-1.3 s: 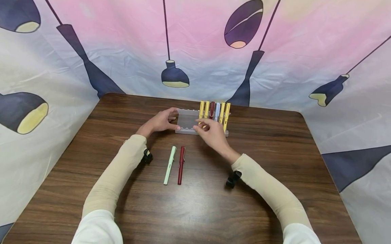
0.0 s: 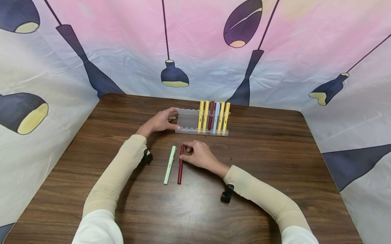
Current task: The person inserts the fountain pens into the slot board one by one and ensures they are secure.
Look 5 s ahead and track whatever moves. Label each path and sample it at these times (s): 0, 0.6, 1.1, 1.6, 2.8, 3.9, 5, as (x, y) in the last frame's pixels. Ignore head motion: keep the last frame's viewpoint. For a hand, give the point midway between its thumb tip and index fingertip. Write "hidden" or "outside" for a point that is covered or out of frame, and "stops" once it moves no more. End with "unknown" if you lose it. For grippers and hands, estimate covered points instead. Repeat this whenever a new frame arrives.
dark red fountain pen: (181, 165) (179, 165) (178, 166) (179, 166) (185, 166) (188, 153) (194, 131)
right hand: (175, 150) (174, 153) (173, 153) (174, 153) (175, 151) (179, 136) (187, 114)

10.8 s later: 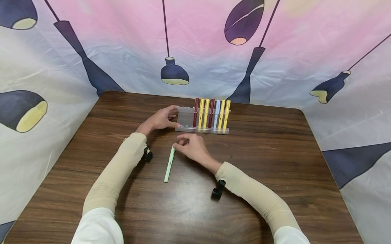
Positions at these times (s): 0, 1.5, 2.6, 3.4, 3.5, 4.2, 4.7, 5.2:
mint green fountain pen: (170, 163) (170, 163) (174, 158) (183, 135) (184, 132) (189, 116) (191, 109) (191, 110)
right hand: (170, 141) (165, 148) (167, 141) (176, 116) (177, 113) (184, 98) (186, 91) (185, 93)

